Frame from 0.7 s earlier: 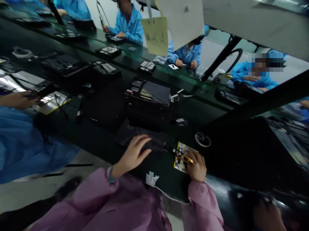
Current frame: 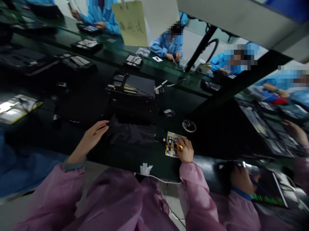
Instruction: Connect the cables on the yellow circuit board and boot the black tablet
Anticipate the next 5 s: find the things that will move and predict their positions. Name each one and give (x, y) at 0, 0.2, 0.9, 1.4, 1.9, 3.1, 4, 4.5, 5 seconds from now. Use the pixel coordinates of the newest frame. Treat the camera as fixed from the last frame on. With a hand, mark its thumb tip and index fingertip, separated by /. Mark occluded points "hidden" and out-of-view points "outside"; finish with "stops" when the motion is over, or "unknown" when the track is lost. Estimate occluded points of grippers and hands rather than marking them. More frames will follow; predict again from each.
black VAIO tablet: (131, 134) (133, 136) (134, 134) (135, 133) (137, 130) stops
left hand: (109, 127)/(110, 123) (112, 129)/(111, 125) (110, 124)/(111, 118) (112, 127)/(112, 121) (115, 124)/(113, 118) (114, 121)/(115, 116) (115, 123)/(116, 120) (115, 126)/(116, 120) (116, 125)/(116, 120)

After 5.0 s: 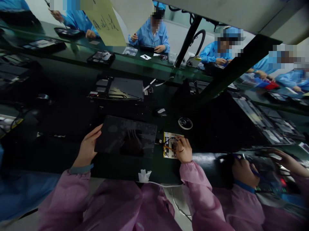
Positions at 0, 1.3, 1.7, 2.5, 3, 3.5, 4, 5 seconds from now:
right hand: (179, 144)/(173, 138) (179, 144)/(173, 138) (208, 152)/(207, 139) unknown

